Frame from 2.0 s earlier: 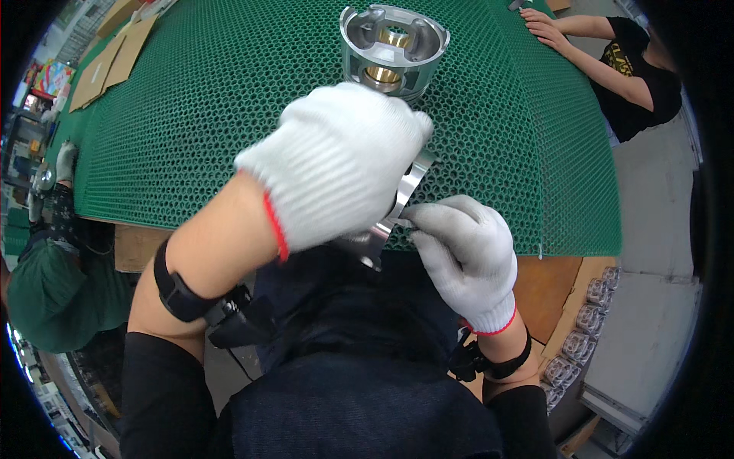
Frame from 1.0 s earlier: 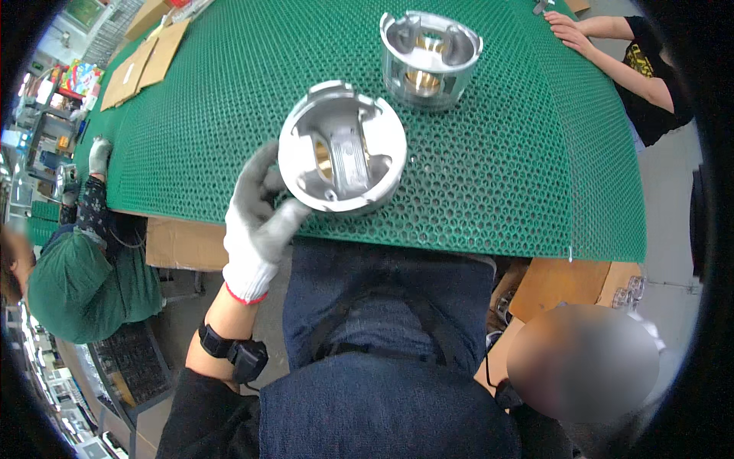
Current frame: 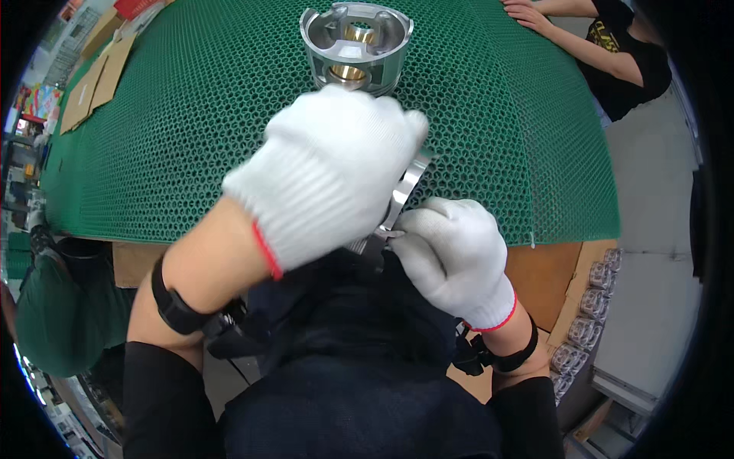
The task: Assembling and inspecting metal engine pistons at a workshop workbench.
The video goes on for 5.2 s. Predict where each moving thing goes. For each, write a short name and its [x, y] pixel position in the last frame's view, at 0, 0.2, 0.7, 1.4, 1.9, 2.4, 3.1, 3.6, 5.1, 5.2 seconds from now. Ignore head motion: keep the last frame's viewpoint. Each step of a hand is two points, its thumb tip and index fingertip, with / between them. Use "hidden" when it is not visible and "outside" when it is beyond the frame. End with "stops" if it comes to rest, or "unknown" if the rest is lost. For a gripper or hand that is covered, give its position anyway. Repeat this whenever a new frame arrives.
silver metal piston: [367, 197] [371, 185] [260, 159] [166, 84] [120, 96] [120, 96] [120, 96] hidden hidden hidden
silver metal piston: [357, 49] [357, 49] [357, 49] [357, 49] [361, 40] [269, 186] [257, 166] [340, 212] [265, 152] [265, 156]
slim metal deburring tool: [393, 234] [403, 233] [464, 185] [473, 164] [477, 161] [489, 168] [487, 168] hidden hidden [452, 198]
left hand: [383, 173]/[394, 140] [378, 128]/[399, 108] [244, 155]/[218, 81] [176, 113]/[166, 78] [336, 78]/[354, 52] [256, 221]/[248, 196] [253, 223]/[256, 189] [346, 211]/[368, 163] [270, 214]/[200, 147] [286, 226]/[203, 142]
right hand: [400, 237]/[408, 228] [411, 236]/[430, 230] [465, 192]/[477, 194] [473, 168]/[482, 173] [474, 168]/[482, 170] [501, 167]/[499, 160] [498, 168]/[499, 162] [462, 210]/[457, 204] [435, 220]/[419, 238] [453, 174]/[424, 201]

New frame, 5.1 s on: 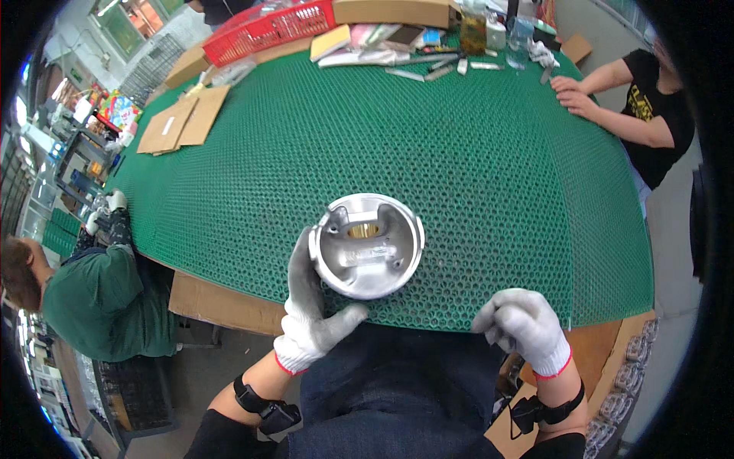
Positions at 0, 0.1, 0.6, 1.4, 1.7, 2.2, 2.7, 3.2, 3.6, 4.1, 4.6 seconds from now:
silver metal piston: [366, 246] [365, 247] [378, 219] [370, 230] [439, 291] [443, 289] [442, 275] [412, 252] [364, 242] [264, 150] [254, 155]
slim metal deburring tool: hidden [509, 298] [507, 284] [525, 275] [508, 284] [473, 300] [470, 303] [513, 279] [509, 219] stops
left hand: [360, 296]/[306, 227] [373, 308]/[305, 221] [384, 262]/[321, 198] [357, 230]/[363, 184] [428, 306]/[459, 266] [443, 279]/[462, 238] [446, 234]/[467, 213] [416, 222]/[434, 155] [316, 351]/[335, 303] [238, 163]/[244, 144] [318, 226]/[325, 168]
right hand: [494, 315]/[478, 328] [512, 280]/[487, 299] [524, 245]/[502, 231] [537, 270]/[512, 253] [487, 330]/[478, 324] [472, 310]/[475, 311] [477, 309]/[492, 310] [517, 287]/[526, 283] [591, 325]/[599, 266] [566, 437]/[576, 419] [482, 442]/[483, 442]

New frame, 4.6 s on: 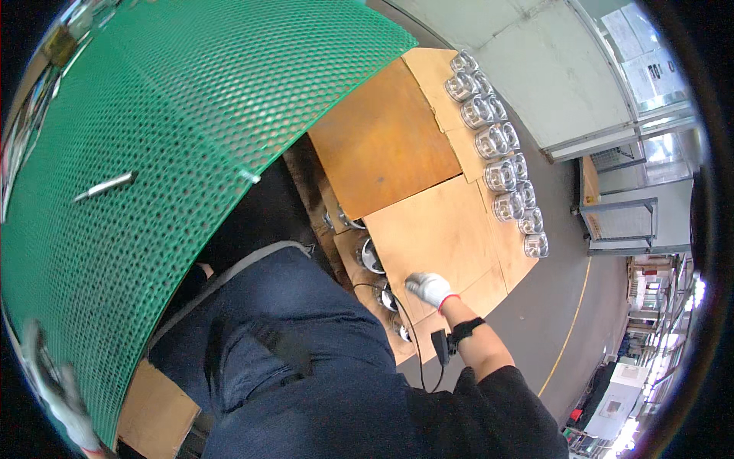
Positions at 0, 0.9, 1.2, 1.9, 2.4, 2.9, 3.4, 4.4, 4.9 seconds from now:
silver metal piston: [37, 342] [40, 366] stops
slim metal deburring tool: [105, 186] [105, 186] [105, 186] [105, 186] [105, 186] [113, 176] [119, 169] [213, 262] [124, 304]
silver metal piston: hidden hidden hidden hidden [229, 237] [72, 308] [92, 359] [88, 333] [108, 328]
left hand: [59, 365]/[30, 327] [100, 383]/[116, 375] [110, 370]/[115, 348] [118, 363]/[135, 340] [160, 425]/[162, 409] [142, 436]/[117, 423] [133, 387]/[105, 381] [85, 334]/[49, 311] [119, 336]/[82, 306]
right hand: [405, 285]/[408, 282] [493, 191]/[493, 189] [458, 185]/[454, 184] [424, 242]/[416, 243] [280, 230]/[242, 186] [76, 284]/[55, 287] [153, 154]/[122, 159] [202, 270]/[195, 249] [136, 311]/[122, 304]

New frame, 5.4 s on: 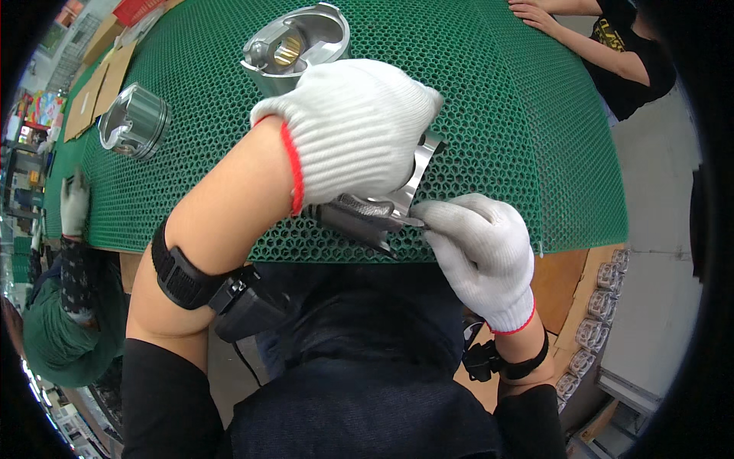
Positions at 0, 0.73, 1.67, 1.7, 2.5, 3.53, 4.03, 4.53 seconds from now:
slim metal deburring tool: [411, 221] [442, 278] [435, 244] [436, 236] [406, 258] [481, 196] hidden hidden
silver metal piston: [373, 197] [270, 166] [376, 233] [379, 231] [373, 202] [199, 126] [118, 113] [118, 113]
silver metal piston: [296, 48] [296, 48] [296, 48] [296, 48] [296, 48] [296, 48] [297, 50] [258, 224]
left hand: [386, 143]/[405, 110] [235, 170]/[232, 123] [365, 232]/[396, 183] [365, 231]/[396, 182] [380, 143]/[404, 121] [205, 183]/[201, 147] [321, 101]/[308, 48] [252, 259]/[250, 242]
right hand: [426, 231]/[421, 213] [455, 284]/[444, 269] [436, 254]/[429, 250] [435, 250]/[428, 244] [417, 263]/[442, 260] [478, 199]/[487, 183] [475, 188]/[483, 180] [495, 180]/[496, 169]

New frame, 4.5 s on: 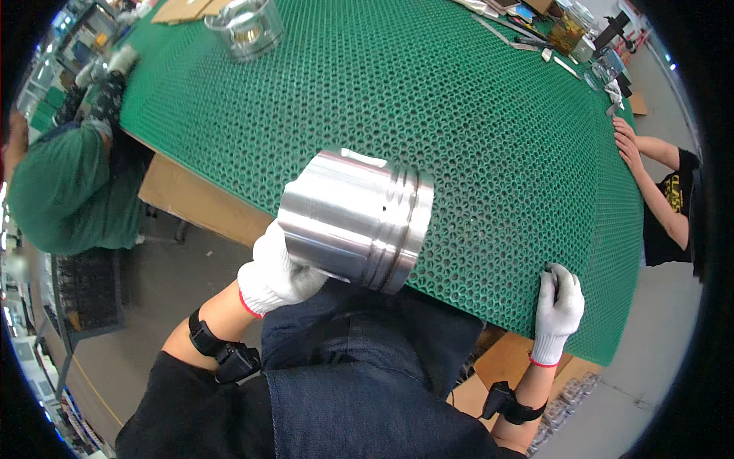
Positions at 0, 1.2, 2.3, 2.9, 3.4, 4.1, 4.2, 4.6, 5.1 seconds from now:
slim metal deburring tool: hidden [500, 301] [482, 331] [481, 350] [520, 296] [496, 294] [496, 293] [553, 213] [553, 213]
silver metal piston: [358, 220] [498, 283] [493, 228] [442, 219] [524, 295] [499, 260] [499, 259] [425, 175] [436, 178]
left hand: [329, 248]/[339, 232] [464, 274]/[507, 243] [496, 184]/[530, 148] [376, 209]/[386, 143] [482, 277]/[523, 254] [512, 213]/[520, 204] [515, 212]/[521, 205] [363, 179]/[387, 108] [360, 204]/[396, 177]
right hand: [545, 274]/[551, 266] [494, 308]/[494, 302] [486, 340]/[488, 337] [477, 359]/[459, 356] [515, 307]/[505, 293] [496, 300]/[506, 305] [493, 301]/[502, 305] [559, 223]/[570, 184] unknown

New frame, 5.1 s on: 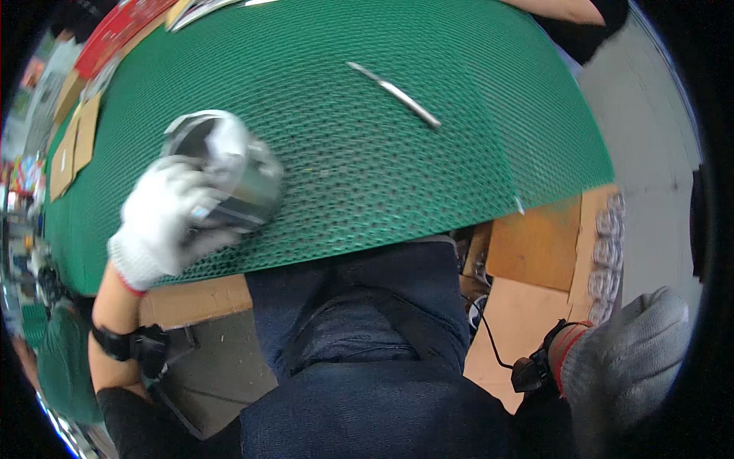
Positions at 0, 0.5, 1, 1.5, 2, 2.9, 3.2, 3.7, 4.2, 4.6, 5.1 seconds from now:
silver metal piston: [224, 172] [99, 175] stops
silver metal piston: hidden hidden hidden hidden hidden hidden [575, 327] [523, 331] [516, 306] [477, 206] [225, 136]
silver metal piston: hidden hidden hidden hidden [588, 300] [582, 304] [570, 308] [517, 308] [564, 263] [408, 48] [167, 107]
silver metal piston: hidden hidden hidden hidden [605, 291] [600, 295] [592, 302] [543, 292] [514, 259] [445, 194] [210, 48]
left hand: [217, 233]/[209, 195] [149, 104]/[144, 62] [556, 203]/[591, 172] [548, 210]/[585, 171] [552, 214]/[589, 173] [556, 197]/[594, 179] [556, 190]/[591, 178] [563, 214]/[586, 183] [466, 258]/[496, 196] [162, 162]/[140, 132] [167, 283]/[135, 235]
right hand: [625, 414]/[631, 418] [504, 295]/[502, 293] [568, 310]/[567, 312] [600, 283]/[610, 285] [597, 300]/[602, 294] [589, 304]/[599, 299] [577, 309]/[590, 305] [531, 313]/[544, 297] [508, 284]/[520, 244] [454, 152]/[423, 39] [219, 113]/[192, 71]

